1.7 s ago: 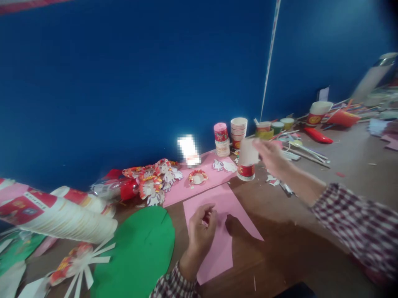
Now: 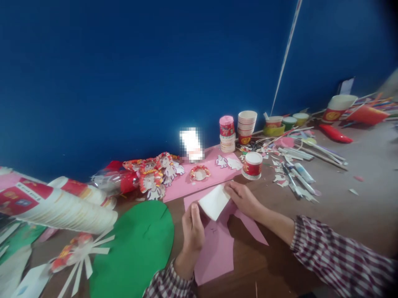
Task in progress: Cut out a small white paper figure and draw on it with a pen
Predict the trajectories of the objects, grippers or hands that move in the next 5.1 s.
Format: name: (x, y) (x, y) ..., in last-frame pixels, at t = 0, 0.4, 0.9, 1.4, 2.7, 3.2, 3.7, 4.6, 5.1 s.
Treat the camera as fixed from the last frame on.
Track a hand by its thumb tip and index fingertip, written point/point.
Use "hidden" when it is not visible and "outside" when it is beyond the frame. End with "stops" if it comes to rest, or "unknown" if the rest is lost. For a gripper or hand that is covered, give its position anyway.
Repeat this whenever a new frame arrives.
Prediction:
white rectangular paper piece: (214, 202) (220, 206) (216, 201) (213, 201) (202, 197) (203, 201) (216, 204) stops
small white paper figure template: (234, 164) (234, 164) (234, 164) (236, 162) (205, 200) (207, 202) (219, 207) stops
left hand: (197, 203)/(203, 214) (210, 206)/(211, 210) (211, 207)/(210, 207) (207, 205)/(206, 207) (201, 202)/(204, 211) (202, 202)/(206, 205) unknown
right hand: (225, 187)/(227, 195) (225, 187)/(225, 193) (229, 184)/(227, 185) (232, 176)/(229, 174) (216, 223)/(202, 211) (216, 201)/(213, 195) (214, 198)/(217, 199) stops

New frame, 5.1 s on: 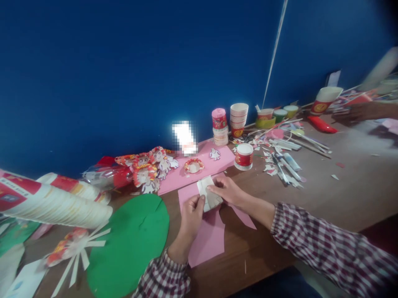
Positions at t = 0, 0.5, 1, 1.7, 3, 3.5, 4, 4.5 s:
white rectangular paper piece: (209, 194) (208, 194) (208, 194) (208, 194) (208, 195) (207, 198) (205, 202) (200, 200)
small white paper figure template: (212, 196) (212, 197) (211, 197) (211, 197) (211, 198) (209, 200) (205, 202) (202, 202)
left hand: (205, 195)/(205, 206) (205, 196)/(205, 207) (204, 196)/(205, 205) (195, 192)/(203, 196) (203, 196)/(203, 206) (203, 194)/(203, 191) (199, 193)/(200, 192) (196, 192)/(197, 191)
right hand: (208, 187)/(212, 190) (207, 187)/(212, 191) (206, 187)/(210, 190) (205, 189)/(210, 191) (206, 190)/(208, 192) (206, 193)/(212, 195) (203, 195)/(208, 198) (204, 205)/(205, 201)

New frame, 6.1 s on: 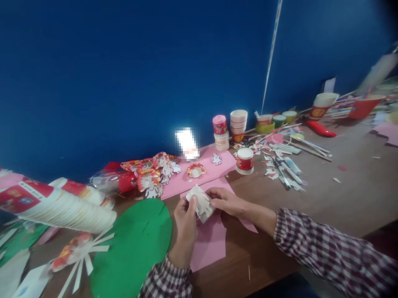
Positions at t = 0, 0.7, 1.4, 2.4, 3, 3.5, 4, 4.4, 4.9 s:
white rectangular paper piece: (200, 204) (205, 207) (209, 216) (210, 213) (209, 212) (209, 211) (205, 203) (200, 198) (192, 195)
small white paper figure template: (203, 204) (204, 203) (208, 196) (240, 179) hidden hidden hidden hidden hidden
black-handled scissors: hidden hidden hidden hidden (249, 141) (245, 141) (256, 127) (248, 145) (220, 193)
left hand: (195, 197)/(196, 197) (195, 195)/(198, 199) (201, 197)/(199, 195) (205, 200)/(202, 196) (210, 212)/(200, 209) (207, 210)/(203, 203) (204, 200)/(202, 198) (200, 196)/(195, 190) (191, 192)/(187, 190)
right hand: (209, 203)/(204, 202) (211, 199)/(219, 204) (204, 201)/(210, 201) (245, 175)/(241, 171) (254, 137)/(253, 139) (250, 139)/(246, 141) (264, 131)/(262, 128) (244, 150)/(248, 135) (216, 202)/(216, 195)

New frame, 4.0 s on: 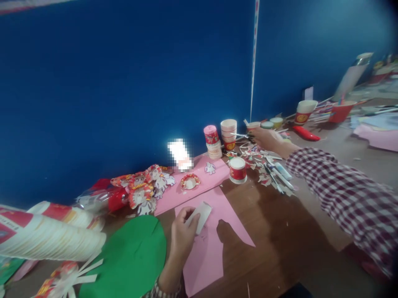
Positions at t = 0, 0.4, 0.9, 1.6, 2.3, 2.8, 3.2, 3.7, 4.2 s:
white rectangular paper piece: (200, 217) (194, 211) (185, 210) (185, 211) (185, 212) stops
black-handled scissors: (245, 136) (237, 155) (214, 205) (212, 215) stops
left hand: (198, 214)/(197, 212) (193, 210)/(188, 204) (184, 207)/(180, 205) (183, 208)/(181, 205) (188, 207)/(187, 209) stops
right hand: (253, 139)/(251, 136) (234, 160)/(238, 145) (209, 216)/(210, 208) (208, 226)/(206, 221) (208, 225)/(208, 222) (208, 225)/(208, 224) (207, 227)/(209, 225) stops

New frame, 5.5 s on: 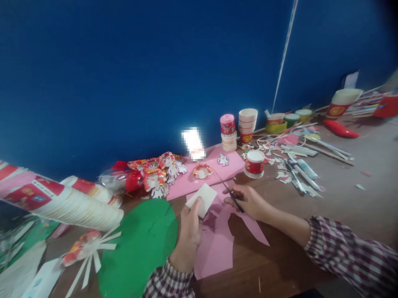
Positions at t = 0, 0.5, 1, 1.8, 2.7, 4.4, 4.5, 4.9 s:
white rectangular paper piece: (202, 199) (198, 194) (196, 191) (186, 192) (188, 194) (199, 191) (200, 191) (206, 201)
black-handled scissors: (231, 192) (231, 184) (228, 185) (236, 179) (239, 181) (242, 183) stops
left hand: (202, 198)/(202, 197) (199, 198)/(194, 193) (196, 197)/(193, 194) (190, 197)/(190, 198) (191, 198)/(191, 198) (198, 196)/(196, 194) (200, 196)/(198, 194) (204, 197)/(203, 196)
right hand: (223, 201)/(224, 195) (229, 196)/(226, 182) (232, 193)/(226, 183) (244, 187)/(242, 180) (245, 185)/(245, 184) (211, 201)/(206, 196) (211, 199)/(210, 200) (214, 196)/(215, 203)

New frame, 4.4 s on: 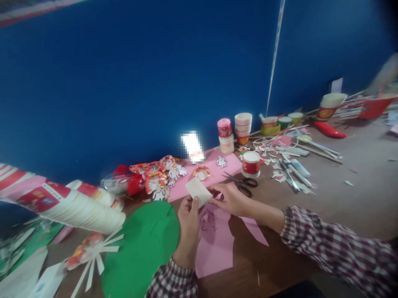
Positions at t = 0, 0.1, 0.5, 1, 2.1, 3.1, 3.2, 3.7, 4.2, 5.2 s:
white rectangular paper piece: (198, 191) (200, 191) (205, 200) (200, 197) (199, 195) stops
black-handled scissors: (239, 183) (239, 183) (239, 183) (234, 179) (235, 186) (223, 198) stops
right hand: (210, 200)/(206, 196) (210, 198)/(209, 200) (213, 195)/(214, 202) (241, 184)/(241, 183) (240, 185)/(240, 189) (219, 206)/(216, 202) stops

